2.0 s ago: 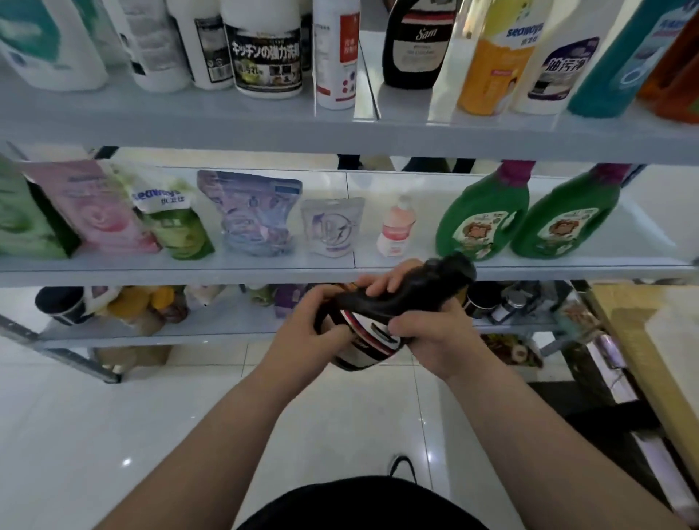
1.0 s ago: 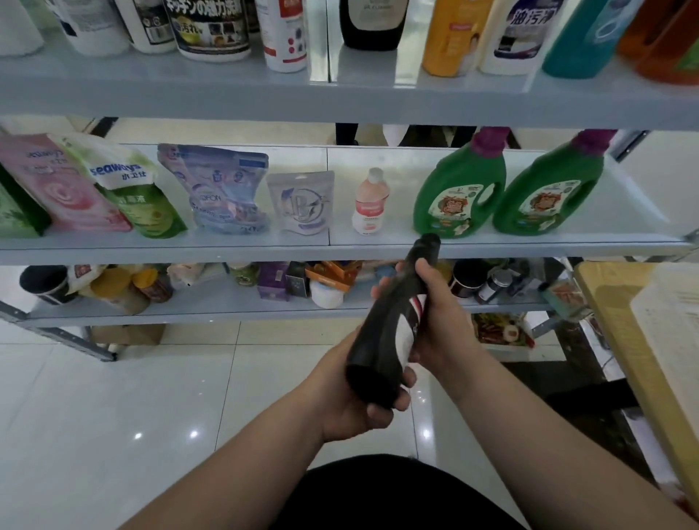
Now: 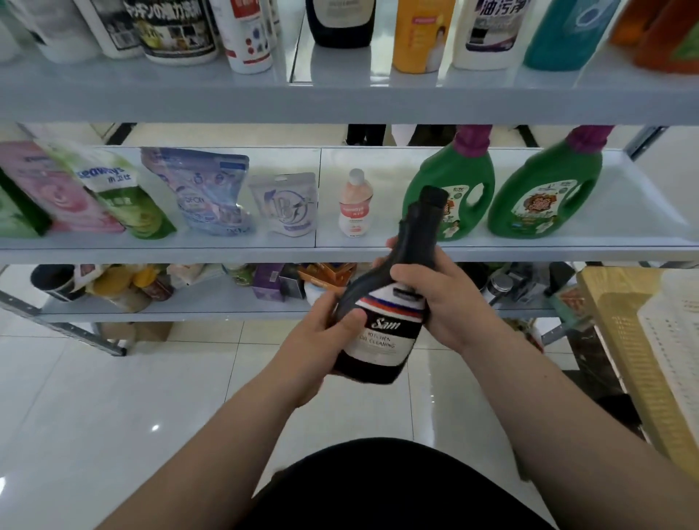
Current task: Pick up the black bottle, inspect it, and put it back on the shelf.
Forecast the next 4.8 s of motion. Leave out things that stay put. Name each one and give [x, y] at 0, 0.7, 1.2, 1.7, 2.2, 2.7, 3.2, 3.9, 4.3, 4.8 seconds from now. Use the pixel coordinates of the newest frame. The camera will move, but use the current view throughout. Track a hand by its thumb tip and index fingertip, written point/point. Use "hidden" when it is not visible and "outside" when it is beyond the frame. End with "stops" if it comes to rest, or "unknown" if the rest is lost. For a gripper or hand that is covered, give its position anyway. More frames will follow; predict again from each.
black Sam cleaner bottle: [391, 297] [278, 315] [202, 315] [259, 161] [400, 9] outside outside outside outside outside
black Sam cleaner bottle: [341, 16] [341, 16] [341, 16] [341, 16] outside outside [276, 61] [278, 111] [283, 115] [284, 191]
left hand: [372, 307]/[364, 292] [256, 364]/[260, 305] [182, 346]/[199, 296] [213, 209]/[220, 151] [335, 13]/outside [357, 10]/outside [275, 82]/[254, 52] [265, 133]/[249, 105] [274, 141]/[256, 112] [256, 218]/[257, 195]
right hand: [390, 276]/[386, 249] [324, 247]/[344, 279] [211, 224]/[238, 247] [250, 183]/[280, 132] [390, 42]/outside [433, 23]/outside [383, 11]/outside outside outside [287, 165]/[287, 136]

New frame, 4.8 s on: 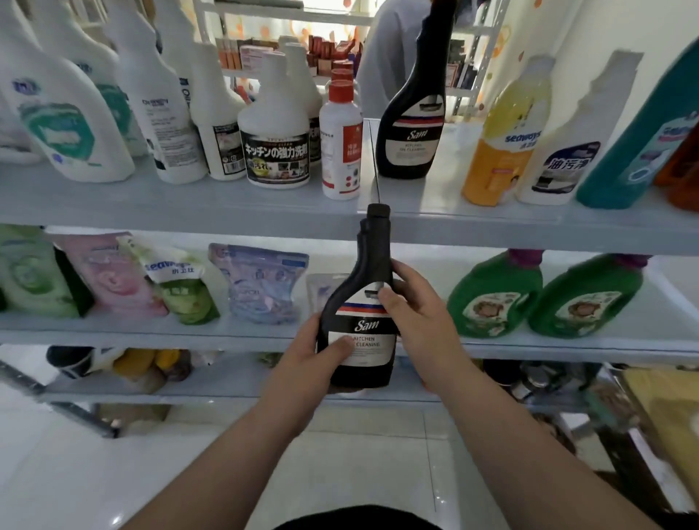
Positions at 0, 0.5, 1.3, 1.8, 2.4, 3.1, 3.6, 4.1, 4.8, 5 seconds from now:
black Sam cleaner bottle: [363, 304] [359, 445] outside outside outside [361, 498] [286, 445] [275, 482] [433, 174] [440, 129]
left hand: [349, 340]/[349, 315] [326, 449]/[334, 413] outside outside outside outside/[347, 482] [263, 484]/[264, 419] [274, 517]/[283, 449] [358, 219]/[367, 202] [352, 246]/[338, 204]
right hand: [380, 289]/[381, 261] [364, 424]/[370, 401] [492, 448]/[484, 435] [562, 519]/[541, 487] [534, 514]/[495, 474] [369, 469]/[368, 429] [341, 381]/[366, 415] [333, 361]/[349, 399] [409, 227]/[439, 184] [421, 180]/[448, 143]

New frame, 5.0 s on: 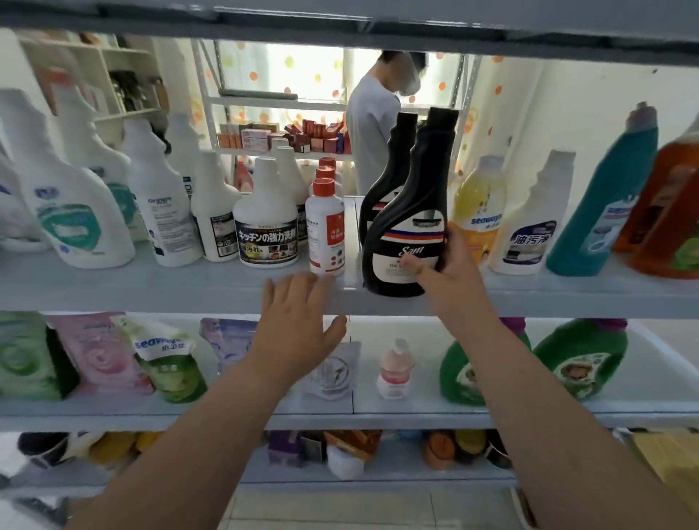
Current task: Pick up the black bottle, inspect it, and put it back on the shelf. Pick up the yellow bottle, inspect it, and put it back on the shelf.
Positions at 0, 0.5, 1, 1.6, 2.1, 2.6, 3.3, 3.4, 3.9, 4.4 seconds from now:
black Sam cleaner bottle: [411, 216] [402, 211] [394, 213] stops
yellow Seaways bottle: [478, 213] [478, 213] [478, 213] [478, 213] [465, 213] [482, 228] [494, 465] [500, 501] outside [550, 521]
left hand: [338, 320]/[324, 281] [336, 348]/[322, 287] [339, 338]/[327, 278] [354, 316]/[329, 297] [488, 258]/[446, 236] [507, 274]/[468, 242] [498, 500]/[492, 489] outside/[496, 516] outside [528, 495]/[548, 512]
right hand: [398, 259]/[420, 226] [393, 245]/[414, 215] [399, 293]/[417, 261] [508, 320]/[514, 288] [519, 327]/[514, 286] [522, 320]/[518, 278] [502, 416]/[466, 409] [493, 435]/[465, 424] outside/[472, 463] [556, 444]/[520, 421]

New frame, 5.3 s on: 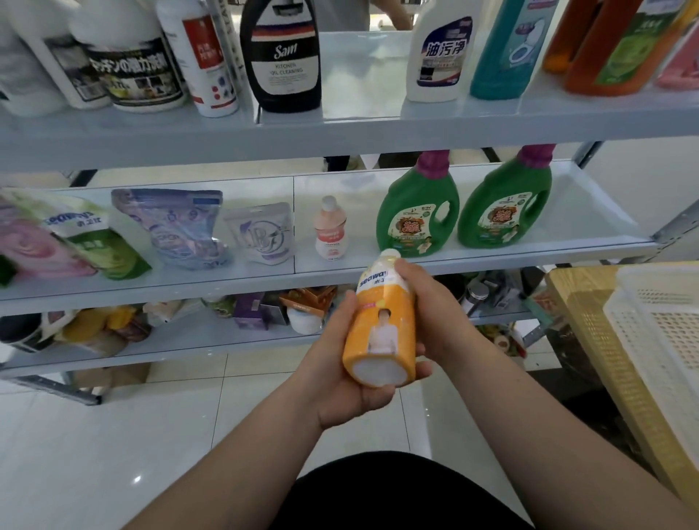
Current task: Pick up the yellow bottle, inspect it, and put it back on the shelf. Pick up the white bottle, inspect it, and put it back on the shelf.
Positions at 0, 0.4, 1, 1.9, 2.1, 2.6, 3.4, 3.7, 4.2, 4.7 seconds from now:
yellow Seaways bottle: [382, 319] [344, 309] [299, 338] [379, 54] [385, 16] [360, 28] stops
white degreaser bottle with purple label: [442, 44] [442, 44] [442, 44] [442, 44] [442, 44] [442, 44] [442, 44] [442, 44] [438, 25] [471, 133]
left hand: [366, 295]/[416, 336] [364, 363]/[328, 295] [302, 395]/[304, 315] [343, 107]/[349, 70] [328, 151]/[321, 111] [318, 192]/[319, 138] [343, 155]/[327, 125] [451, 95]/[431, 30] [441, 66]/[417, 58] [469, 164]/[458, 143]
right hand: [390, 263]/[372, 281] [361, 261]/[360, 268] [330, 254]/[335, 286] [354, 97]/[388, 34] [357, 69]/[394, 8] [337, 71]/[378, 25] [442, 145]/[450, 114] [461, 157]/[475, 115] [464, 160]/[474, 117] [481, 149]/[465, 136]

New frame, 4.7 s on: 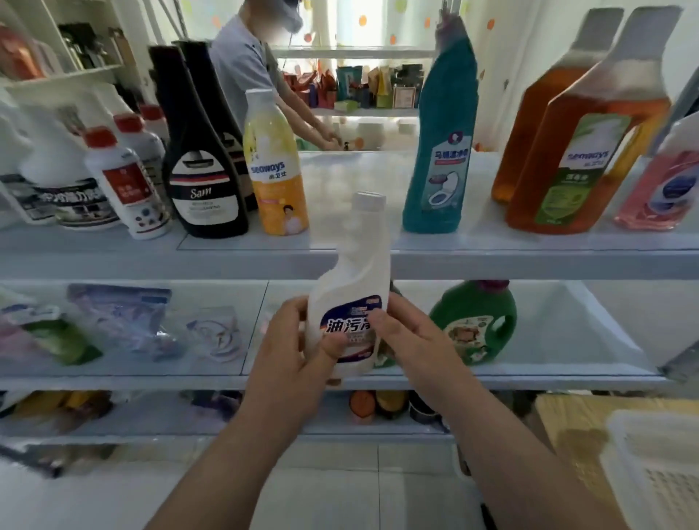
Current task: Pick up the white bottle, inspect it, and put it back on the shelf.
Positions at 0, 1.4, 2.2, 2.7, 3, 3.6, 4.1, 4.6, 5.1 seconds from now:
white degreaser bottle with purple label: [352, 293] [224, 515] [387, 438] [333, 418] [254, 478] [254, 361] [351, 178] [351, 168] [345, 174]
left hand: [344, 328]/[332, 304] [204, 519]/[239, 517] [390, 447]/[389, 433] [324, 456]/[318, 396] [242, 495]/[269, 437] [228, 385]/[251, 351] [293, 286]/[285, 237] [293, 312]/[286, 253] [291, 311]/[285, 249]
right hand: [365, 309]/[351, 292] [267, 418]/[242, 408] [394, 376]/[389, 370] [379, 358]/[398, 385] [325, 379]/[333, 402] [255, 391]/[275, 363] [342, 216]/[362, 189] [354, 204]/[370, 174] [358, 259]/[367, 242]

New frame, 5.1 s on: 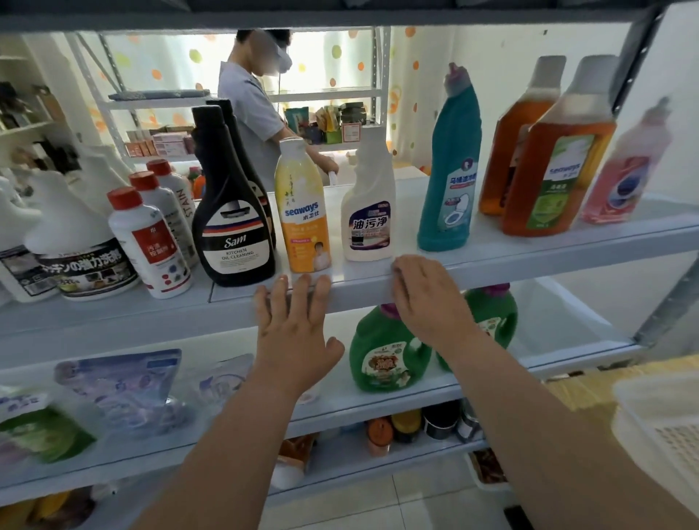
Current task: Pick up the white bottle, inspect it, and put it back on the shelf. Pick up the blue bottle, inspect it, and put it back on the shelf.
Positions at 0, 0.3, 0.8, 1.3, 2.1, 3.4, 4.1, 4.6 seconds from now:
teal-blue toilet cleaner bottle: [451, 162] [451, 162] [458, 163] [489, 175] [444, 451] [577, 458] [555, 430] [464, 414]
left hand: [334, 343]/[317, 283] [334, 328]/[313, 287] [464, 229]/[411, 183] [487, 233]/[460, 201] [416, 497]/[404, 448] [543, 475]/[549, 462] [545, 500]/[499, 428] [468, 479]/[419, 400]
right hand: [393, 281]/[395, 265] [445, 295]/[438, 265] [487, 290]/[486, 253] [495, 282]/[487, 246] [439, 456]/[425, 402] [538, 385]/[508, 384] [530, 402]/[529, 353] [449, 441]/[462, 379]

